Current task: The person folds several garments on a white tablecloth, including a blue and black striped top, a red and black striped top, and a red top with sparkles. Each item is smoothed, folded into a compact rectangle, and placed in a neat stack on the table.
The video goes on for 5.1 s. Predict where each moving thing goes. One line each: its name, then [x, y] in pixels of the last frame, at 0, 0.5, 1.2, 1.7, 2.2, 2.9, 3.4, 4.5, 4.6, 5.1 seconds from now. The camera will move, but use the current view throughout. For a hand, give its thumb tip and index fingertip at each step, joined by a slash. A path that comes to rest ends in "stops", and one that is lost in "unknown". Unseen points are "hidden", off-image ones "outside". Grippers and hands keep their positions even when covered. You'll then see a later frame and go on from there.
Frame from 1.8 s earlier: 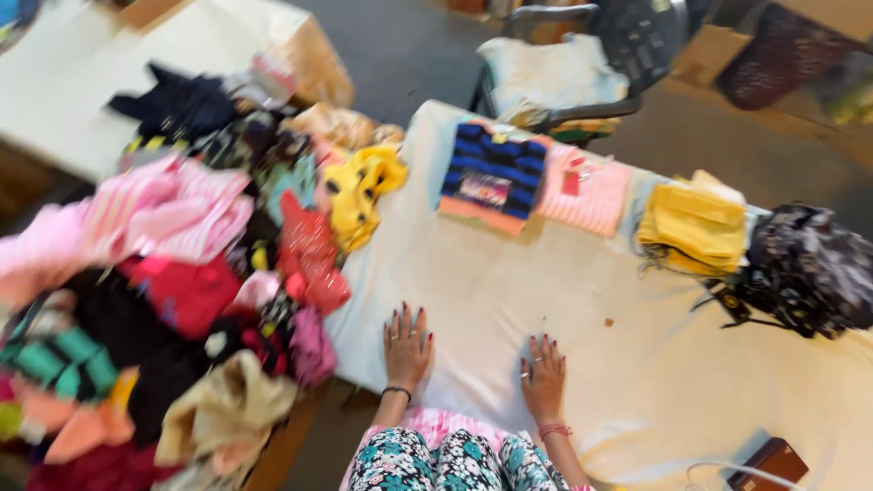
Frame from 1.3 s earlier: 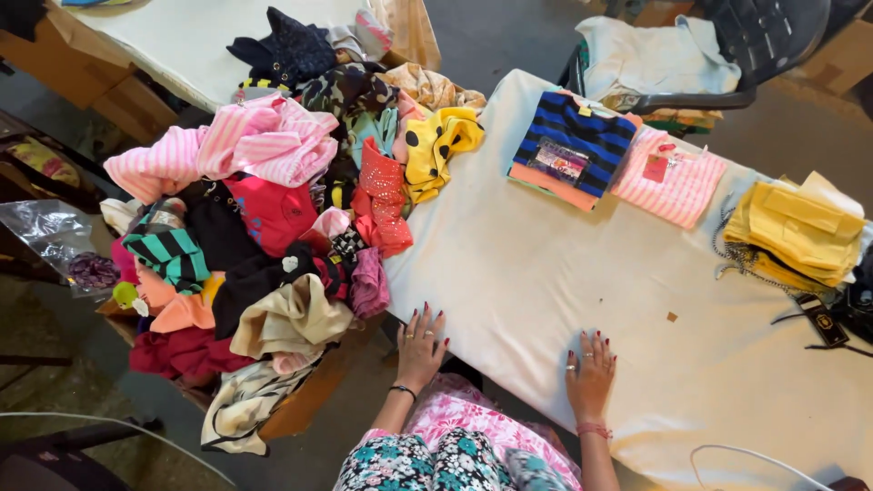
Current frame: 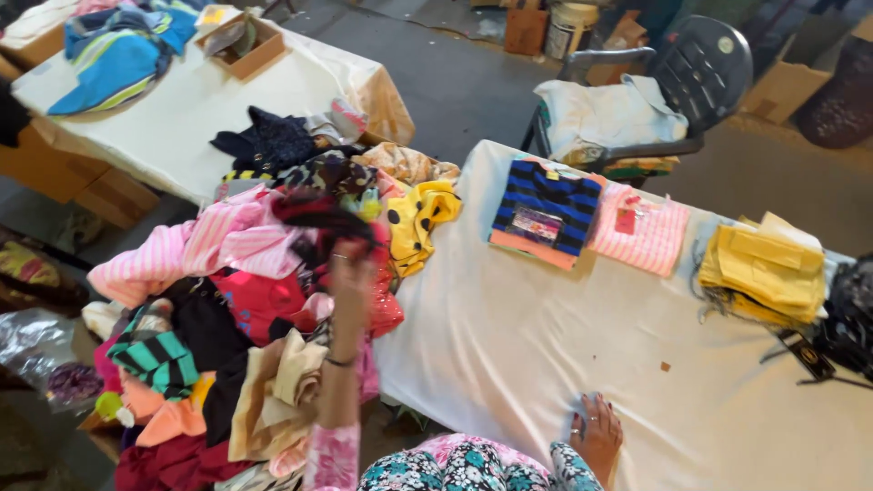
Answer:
red and black striped top: [327, 235] [542, 365] [550, 373] [534, 394] [545, 408] [573, 335] [559, 357] [558, 373] [561, 358] [564, 355]
left hand: [370, 261]/[364, 246] [493, 410]/[495, 407] [514, 369]/[513, 362] [451, 374]/[436, 359] [442, 346]/[452, 350] [466, 322]/[467, 323] [460, 364]/[454, 372] [449, 380]/[449, 395] [458, 354]/[464, 367] [467, 343]/[445, 327]
right hand: [579, 416]/[589, 396] [580, 441]/[589, 415] [598, 409]/[604, 403] [608, 435]/[616, 434] [650, 455]/[634, 443] [664, 411]/[666, 400] [626, 443]/[645, 436] [646, 485]/[644, 483] [657, 460]/[653, 454] [652, 448]/[671, 458]

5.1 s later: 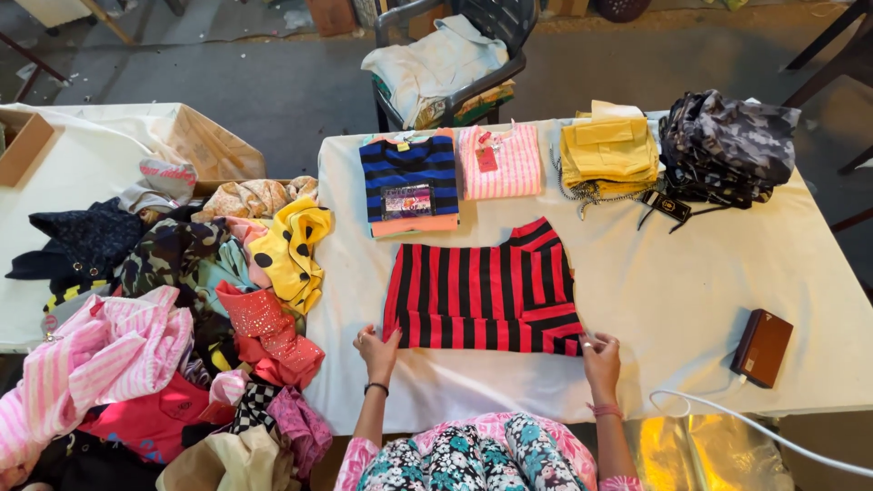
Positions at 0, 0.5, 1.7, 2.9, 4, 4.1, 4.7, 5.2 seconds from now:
red and black striped top: [483, 296] [482, 293] [476, 301] [480, 316] stops
left hand: [397, 330]/[370, 325] [396, 329]/[394, 336] [414, 275]/[416, 255] [435, 301]/[426, 276] [383, 292]/[377, 292] [371, 288]/[371, 290] [378, 297]/[377, 294] [398, 291]/[390, 274]
right hand: [582, 335]/[600, 334] [580, 330]/[589, 330] [530, 242]/[525, 215] [514, 288]/[519, 269] [511, 297]/[523, 270] stops

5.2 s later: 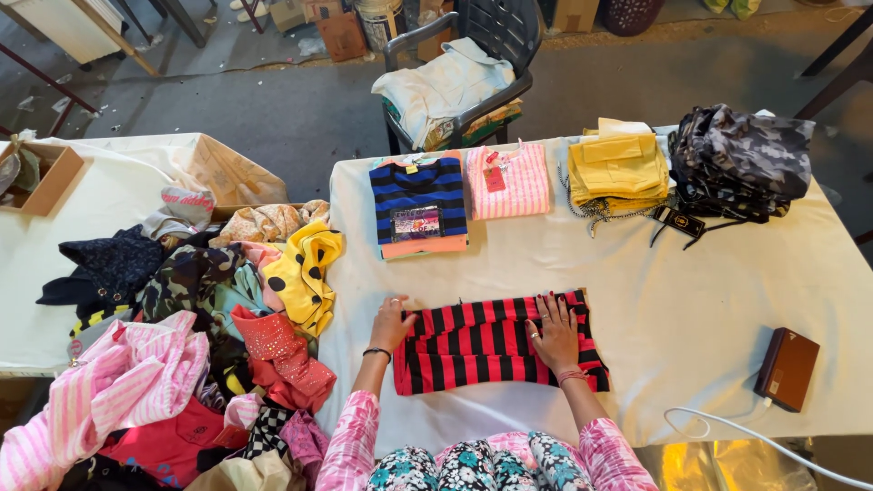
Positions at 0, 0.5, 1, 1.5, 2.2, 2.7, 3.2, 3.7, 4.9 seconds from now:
red and black striped top: [498, 342] [497, 341] [497, 342] [500, 342] [497, 343] [537, 331] [548, 332] [544, 330] [538, 334]
left hand: [413, 313]/[405, 297] [397, 320]/[394, 318] [396, 306]/[397, 310] [415, 326]/[400, 342] [416, 326]/[402, 327] [543, 305]/[528, 299] [576, 310]/[563, 302] [536, 343]/[514, 300] [565, 379]/[573, 356]
right hand: [527, 320]/[539, 294] [528, 320]/[539, 294] [528, 320]/[539, 293] [530, 320]/[541, 294] [584, 310]/[591, 299] [631, 343]/[653, 335] [629, 342]/[650, 334] [611, 325]/[633, 316] [578, 304]/[594, 293]

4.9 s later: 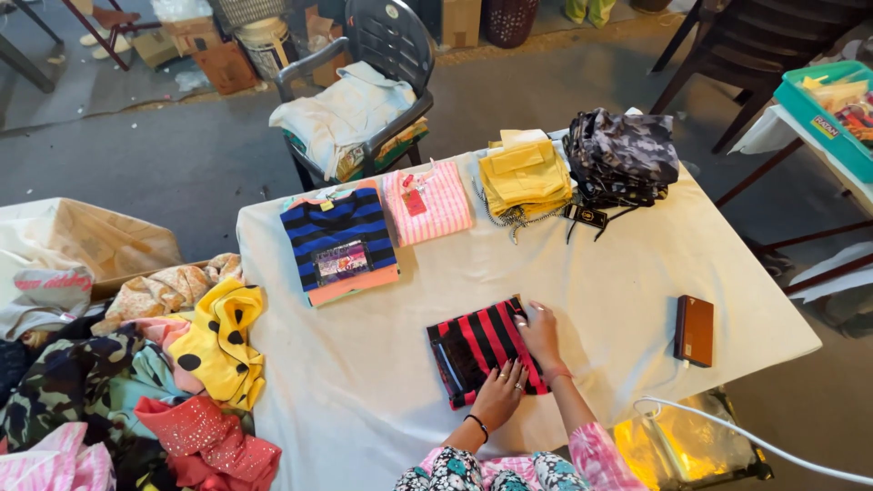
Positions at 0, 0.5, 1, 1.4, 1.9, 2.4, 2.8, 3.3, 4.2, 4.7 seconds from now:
red and black striped top: [487, 352] [491, 361] [468, 392] [441, 375] [438, 375] [440, 377] [413, 332] [337, 232] stops
left hand: [521, 391]/[524, 366] [512, 389]/[514, 381] [410, 369]/[426, 362] [396, 380]/[396, 371] [396, 367]/[395, 366] [410, 367]/[389, 339] [384, 347]/[362, 318] [311, 244]/[270, 228] [360, 365]/[327, 344] [350, 346]/[334, 345]
right hand: [519, 314]/[531, 300] [510, 321]/[514, 316] [528, 339]/[513, 344] [483, 346]/[482, 344] [476, 351]/[481, 347] [468, 347]/[476, 326] [454, 322]/[446, 304] [392, 226]/[402, 203] [449, 326]/[449, 300] [463, 358]/[461, 330]

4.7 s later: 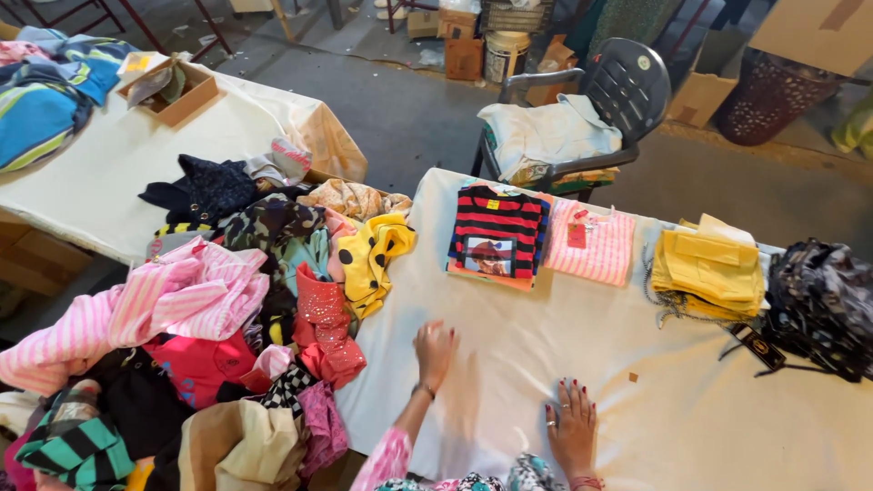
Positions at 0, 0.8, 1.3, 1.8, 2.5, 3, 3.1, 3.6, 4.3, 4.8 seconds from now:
red top with sparkles: [326, 327] [326, 327] [326, 327] [326, 327] [354, 341] [520, 400] [528, 413] [576, 454] [463, 416] [490, 409]
left hand: [453, 331]/[440, 322] [448, 268]/[446, 265] [434, 256]/[434, 262] [462, 365]/[454, 333] [413, 351]/[402, 343] [456, 373]/[468, 362] [451, 361]/[458, 361] [498, 404]/[508, 395] [349, 371]/[370, 379] [396, 267]/[393, 244]
right hand: [549, 407]/[562, 380] [542, 416]/[558, 389] [542, 415]/[560, 389] [551, 416]/[567, 390] [541, 414]/[559, 389] [574, 439]/[566, 420] [588, 437]/[581, 430] [644, 440]/[638, 454] outside [653, 437]/[631, 431]

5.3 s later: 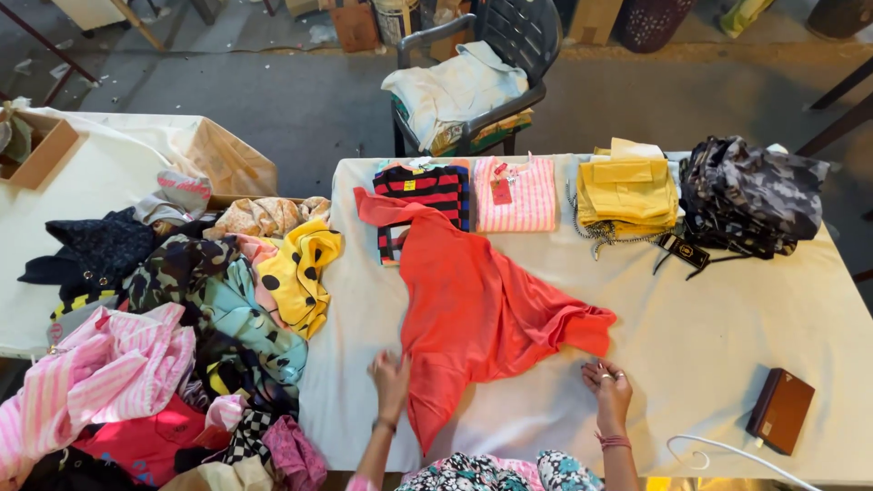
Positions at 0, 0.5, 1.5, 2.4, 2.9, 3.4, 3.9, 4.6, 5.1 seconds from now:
red top with sparkles: [475, 311] [479, 325] [481, 357] [497, 342] [495, 337] [494, 341] [494, 346] [495, 356] [501, 350]
left hand: [408, 357]/[395, 358] [436, 425]/[424, 407] [363, 417]/[355, 419] [398, 394]/[390, 396] [385, 394]/[382, 398] [388, 404]/[379, 408] [369, 401]/[375, 411] [433, 387]/[413, 359] [431, 381]/[413, 353]
right hand: [603, 367]/[600, 361] [584, 364]/[591, 356] [613, 437]/[616, 417] [633, 296]/[641, 289] [572, 402]/[587, 377] [607, 408]/[630, 396] [623, 410]/[633, 416] [528, 403]/[540, 370] [612, 356]/[636, 335]

